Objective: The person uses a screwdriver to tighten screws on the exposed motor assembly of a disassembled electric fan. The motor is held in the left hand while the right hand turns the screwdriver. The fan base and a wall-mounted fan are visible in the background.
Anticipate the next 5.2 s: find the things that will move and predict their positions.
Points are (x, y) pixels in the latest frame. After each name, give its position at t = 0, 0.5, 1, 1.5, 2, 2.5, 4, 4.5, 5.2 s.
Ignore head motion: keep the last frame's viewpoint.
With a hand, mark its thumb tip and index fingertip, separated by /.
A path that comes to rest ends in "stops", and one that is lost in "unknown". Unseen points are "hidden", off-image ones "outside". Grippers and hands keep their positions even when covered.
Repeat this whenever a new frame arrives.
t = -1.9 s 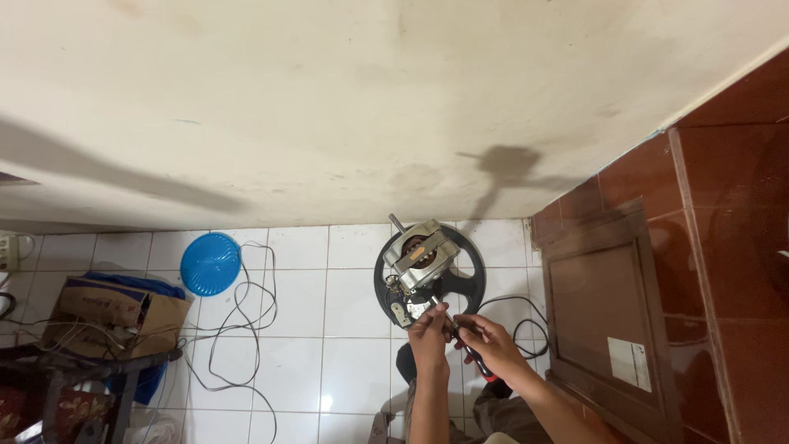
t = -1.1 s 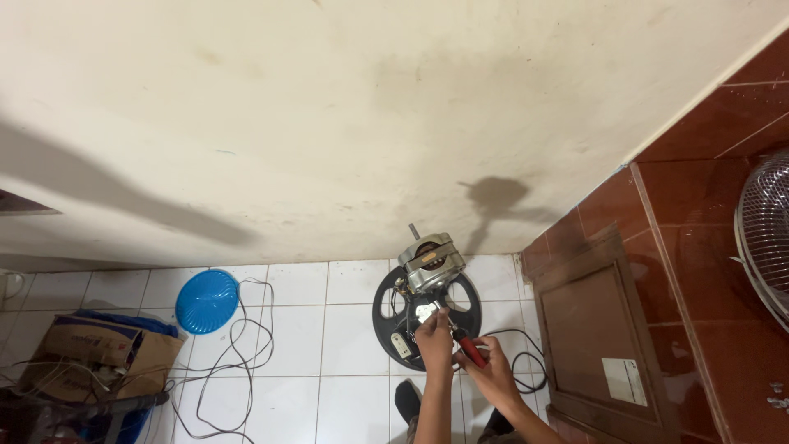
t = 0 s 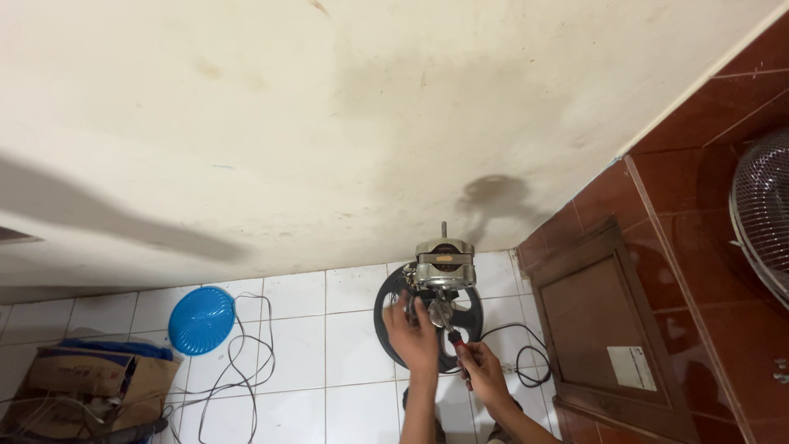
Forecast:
red and black screwdriver: (456, 338) (456, 345) (482, 343) (496, 333) (497, 333) (497, 340) (501, 328) stops
left hand: (418, 300)/(406, 293) (458, 267)/(447, 239) (460, 281)/(435, 239) (456, 290)/(429, 243) (456, 291)/(430, 246) (457, 292)/(427, 248) stops
right hand: (459, 348)/(459, 352) (452, 359)/(460, 357) (480, 363)/(493, 351) (499, 345)/(504, 337) (495, 344)/(506, 334) (497, 355)/(505, 350) (508, 320)/(507, 339) (498, 334)/(500, 334) (507, 312)/(493, 330)

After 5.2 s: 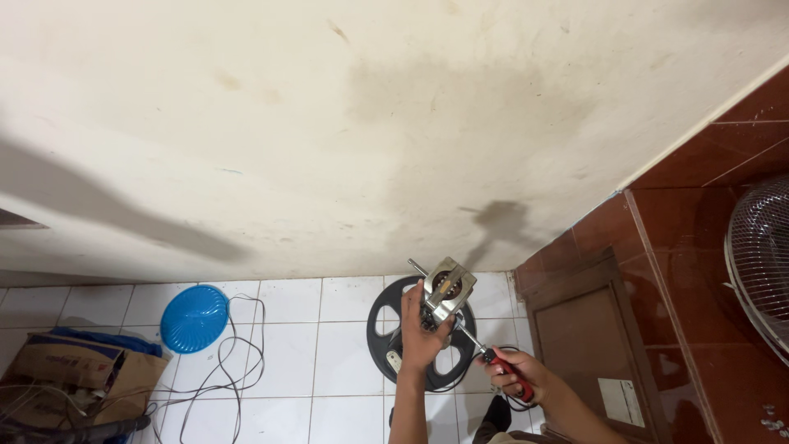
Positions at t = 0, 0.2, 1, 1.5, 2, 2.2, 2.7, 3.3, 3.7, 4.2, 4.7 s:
red and black screwdriver: (489, 356) (491, 355) (493, 347) stops
right hand: (497, 345)/(481, 362) (494, 341)/(491, 363) (493, 356)/(498, 345) (497, 349)/(498, 354) (487, 358)/(492, 356) (493, 353)/(497, 335) (496, 346)/(488, 360) (493, 355)/(494, 344) (493, 349)/(494, 347) (487, 355)/(494, 340) (488, 357)/(488, 353)

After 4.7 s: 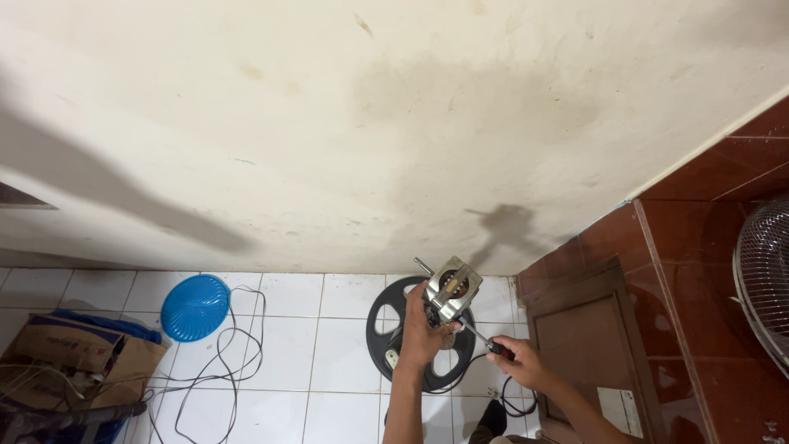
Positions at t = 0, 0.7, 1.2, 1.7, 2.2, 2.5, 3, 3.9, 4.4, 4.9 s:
right hand: (487, 357)/(487, 353) (488, 339)/(491, 354) (486, 347)/(490, 352) (494, 359)/(495, 334) (493, 355)/(496, 347) (501, 347)/(493, 356) (490, 354)/(497, 345) (493, 360)/(502, 339) (494, 355)/(496, 363) (497, 357)/(498, 349)

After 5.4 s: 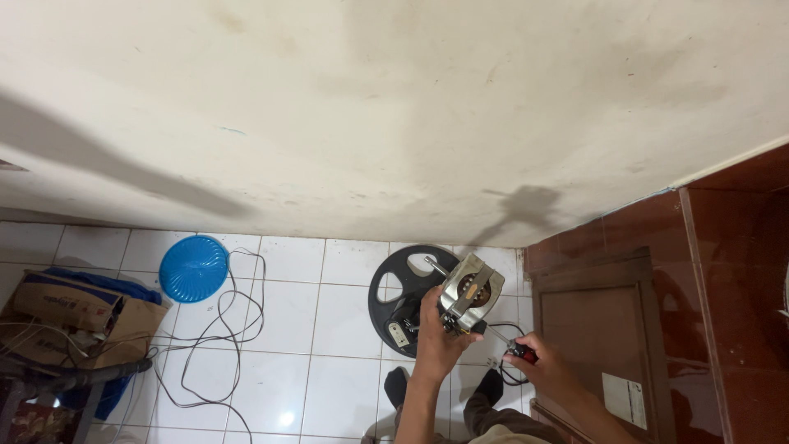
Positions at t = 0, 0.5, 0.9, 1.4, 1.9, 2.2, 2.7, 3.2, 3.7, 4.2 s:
metal fan motor assembly: (471, 291) (470, 289) (464, 278) (464, 278) (464, 278) (466, 276) (465, 282) stops
left hand: (483, 338)/(443, 285) (483, 337)/(442, 285) (480, 331)/(443, 320) (493, 324)/(499, 334) (485, 329)/(481, 332) (485, 313)/(440, 273) (473, 319)/(439, 271) (475, 317)/(445, 272) (469, 323)/(442, 272) (471, 325)/(446, 273)
right hand: (505, 359)/(516, 345) (511, 352)/(511, 349) (507, 347)/(504, 334) (503, 349)/(504, 330) (512, 360)/(524, 340) (513, 359)/(523, 344) (508, 362)/(515, 348) (517, 353)/(511, 360) (508, 365)/(508, 356) (507, 366)/(516, 355)

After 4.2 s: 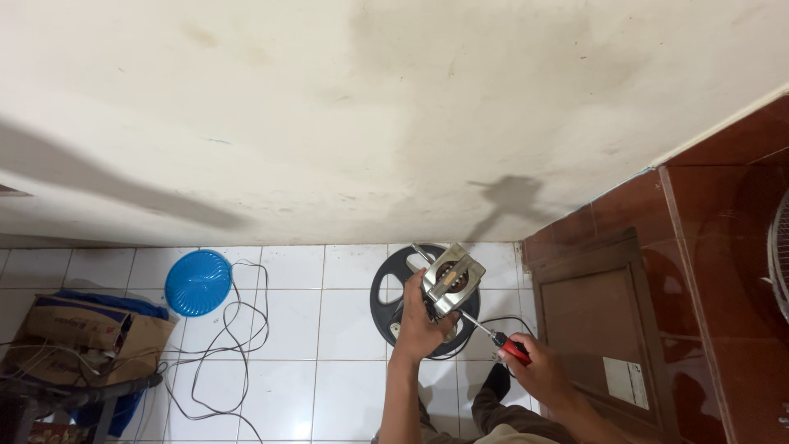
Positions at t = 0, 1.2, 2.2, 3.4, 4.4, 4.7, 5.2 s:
red and black screwdriver: (501, 339) (497, 344) stops
left hand: (456, 315)/(426, 268) (459, 319)/(433, 270) (458, 320)/(430, 270) (467, 325)/(476, 334) (453, 314)/(423, 262) stops
right hand: (501, 353)/(510, 340) (493, 355)/(503, 351) (502, 336)/(493, 358) (489, 372)/(501, 349) (493, 367)/(497, 358) (500, 360)/(495, 358) (512, 349)/(501, 362)

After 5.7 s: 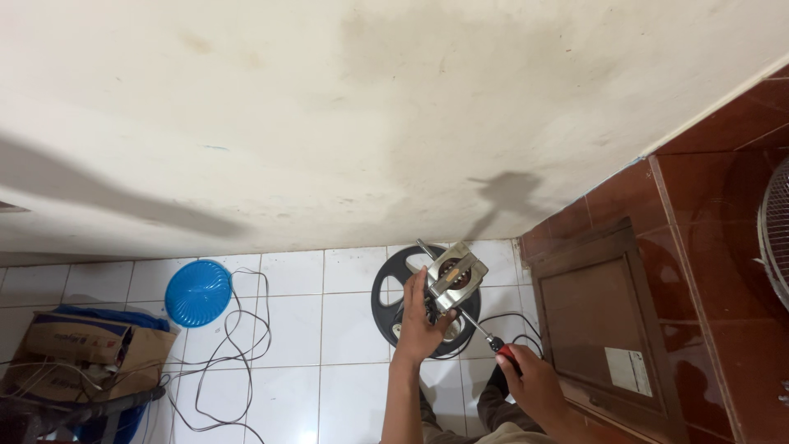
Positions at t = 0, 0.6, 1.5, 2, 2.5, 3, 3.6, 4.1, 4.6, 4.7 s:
right hand: (500, 358)/(504, 353) (513, 340)/(503, 359) (491, 357)/(498, 351) (503, 345)/(497, 357) (498, 347)/(495, 358) (499, 357)/(499, 346) (508, 343)/(507, 353) (501, 358)/(505, 352) (508, 343)/(503, 351) (512, 333)/(511, 351)

